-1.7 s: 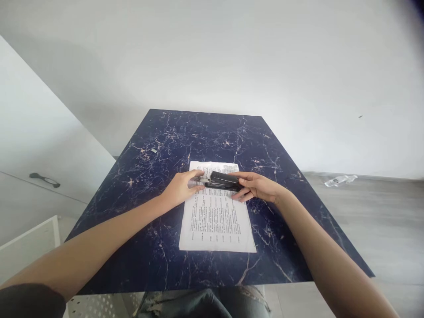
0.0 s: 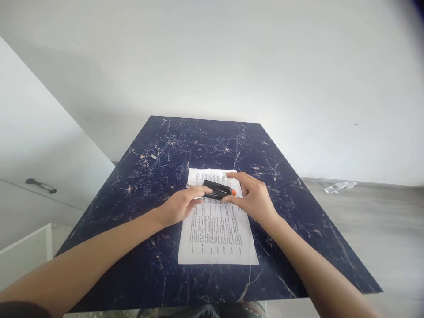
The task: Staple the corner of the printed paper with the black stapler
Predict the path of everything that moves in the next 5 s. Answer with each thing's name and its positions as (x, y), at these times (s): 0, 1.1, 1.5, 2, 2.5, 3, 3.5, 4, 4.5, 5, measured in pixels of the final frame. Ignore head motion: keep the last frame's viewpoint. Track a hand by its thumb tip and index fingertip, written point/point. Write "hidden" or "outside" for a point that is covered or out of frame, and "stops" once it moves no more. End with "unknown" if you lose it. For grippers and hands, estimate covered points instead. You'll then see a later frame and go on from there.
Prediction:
small strip of staples: (154, 156) (157, 159) (158, 159) (183, 168) (194, 186) (196, 188) stops
small strip of staples: hidden (256, 165) (268, 170) (265, 167) stops
left hand: (201, 200)/(209, 194) (160, 161)/(166, 156) (155, 162)/(159, 160) (185, 169)/(182, 167) (196, 188)/(195, 188) (196, 190)/(196, 191) (196, 191)/(196, 191) (195, 190)/(196, 185) stops
right hand: (223, 198)/(225, 179) (257, 169)/(257, 169) (272, 168)/(271, 168) (270, 167)/(266, 168) stops

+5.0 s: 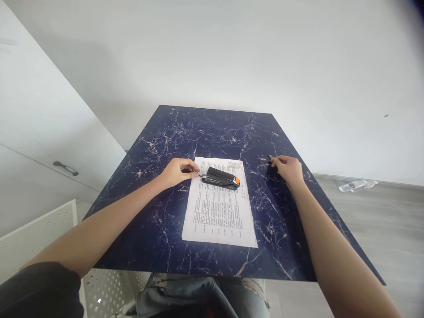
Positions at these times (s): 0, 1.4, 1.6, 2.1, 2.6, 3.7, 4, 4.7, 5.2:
black stapler with orange button: (222, 178) (220, 177) (221, 178) (220, 177) (264, 186) (263, 185) (263, 185) (232, 183) (168, 179)
printed paper sheets: (220, 202) (220, 202) (220, 202) (217, 199) (262, 211) (261, 209) (261, 209) (233, 210) (162, 206)
left hand: (199, 175)/(199, 171) (202, 173)/(205, 166) (206, 172)/(208, 162) (189, 156)/(189, 151) (186, 156)/(183, 149) (186, 157)/(183, 149) (187, 157)/(183, 149) (154, 145)/(145, 141) (153, 145)/(145, 141)
right hand: (275, 160)/(271, 162) (228, 189)/(223, 167) (228, 189)/(224, 167) (225, 187)/(219, 171) (283, 199)/(264, 182) (285, 155)/(288, 165) (288, 155)/(287, 162) (231, 192)/(219, 180) (166, 189)/(159, 172)

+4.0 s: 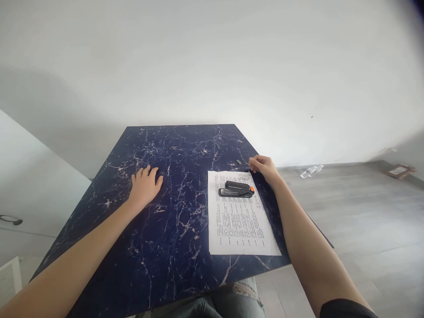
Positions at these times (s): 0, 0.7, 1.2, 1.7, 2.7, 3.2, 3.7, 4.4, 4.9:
black stapler with orange button: (237, 189) (208, 193) (143, 203) stops
printed paper sheets: (239, 212) (214, 219) (140, 234) stops
small strip of staples: (238, 162) (238, 162) (238, 162) (238, 162) (149, 168) stops
left hand: (161, 176)/(157, 169) (124, 170)/(114, 167) stops
right hand: (249, 159)/(250, 165) (206, 202)/(195, 193) (140, 215)/(131, 199) (238, 165)/(238, 160) (138, 172)/(143, 175) (176, 204)/(169, 198) (178, 208)/(172, 207) stops

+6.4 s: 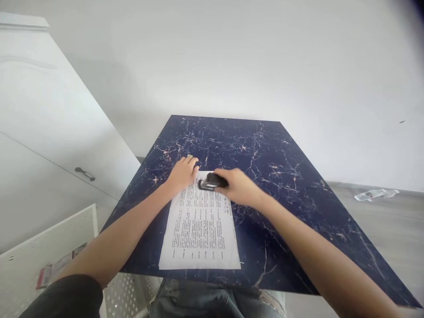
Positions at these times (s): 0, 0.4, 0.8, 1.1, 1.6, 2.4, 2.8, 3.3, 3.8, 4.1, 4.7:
black stapler with orange button: (213, 182) (252, 180) (249, 181) (251, 180) (247, 184) (238, 187) (235, 186) (232, 186) stops
printed paper sheets: (200, 219) (207, 219) (207, 223) (206, 224) (206, 231) (209, 235) stops
left hand: (196, 166)/(198, 163) (211, 176)/(213, 175) (213, 177)/(216, 175) (215, 179)/(217, 177) (217, 181)/(218, 178) (216, 180)/(221, 183) stops
right hand: (220, 187)/(216, 184) (254, 185)/(252, 184) (248, 186)/(243, 183) (249, 185)/(244, 180) (243, 188)/(238, 183) (235, 189)/(227, 184) (232, 182)/(223, 182) (230, 183)/(222, 183) (230, 183)/(223, 185) stops

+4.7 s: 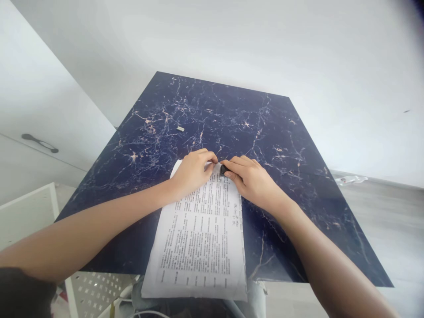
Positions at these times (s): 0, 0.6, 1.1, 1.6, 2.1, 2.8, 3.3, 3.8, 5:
black stapler with orange button: (227, 170) (225, 170) (232, 168) (248, 161) (250, 160) (250, 160) (259, 157) (271, 156) (263, 147)
printed paper sheets: (200, 228) (201, 230) (202, 229) (205, 229) (206, 229) (205, 227) (208, 219) (213, 209) (228, 192)
left hand: (212, 163)/(218, 166) (212, 163)/(218, 166) (212, 164)/(217, 165) (218, 169)/(217, 165) (217, 171)/(217, 165) (214, 167)/(215, 164) (219, 176)/(227, 172) (217, 173)/(223, 165) (217, 176)/(222, 163)
right hand: (229, 171)/(221, 169) (226, 173)/(223, 172) (232, 171)/(229, 168) (250, 159)/(248, 159) (253, 158)/(252, 160) (253, 157)/(251, 158) (262, 152)/(260, 151) (271, 165)/(275, 161) (264, 154)/(266, 153)

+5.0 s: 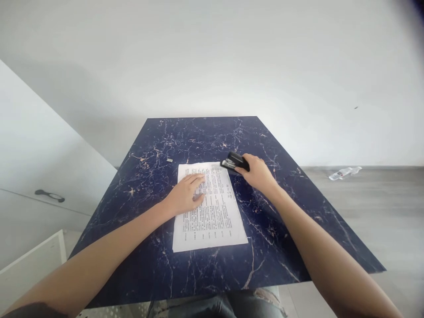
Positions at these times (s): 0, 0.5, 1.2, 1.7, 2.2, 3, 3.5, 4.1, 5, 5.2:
black stapler with orange button: (236, 163) (208, 183) (212, 183) (213, 184) (214, 174) (210, 185) (206, 190) stops
left hand: (204, 195)/(207, 182) (205, 197)/(201, 172) (168, 158)/(184, 163) (172, 160)/(185, 162) (190, 169)/(198, 166) (185, 179)/(192, 175) (194, 194)/(203, 192) (196, 194)/(204, 192) (167, 166)/(173, 160) (168, 166)/(173, 166)
right hand: (238, 168)/(239, 167) (214, 187)/(212, 181) (222, 175)/(217, 178) (216, 187)/(216, 181) (223, 181)/(210, 181) (212, 191)/(213, 183) (206, 202)/(203, 191) (207, 195)/(199, 196) (271, 156)/(272, 157) (269, 155)/(269, 155)

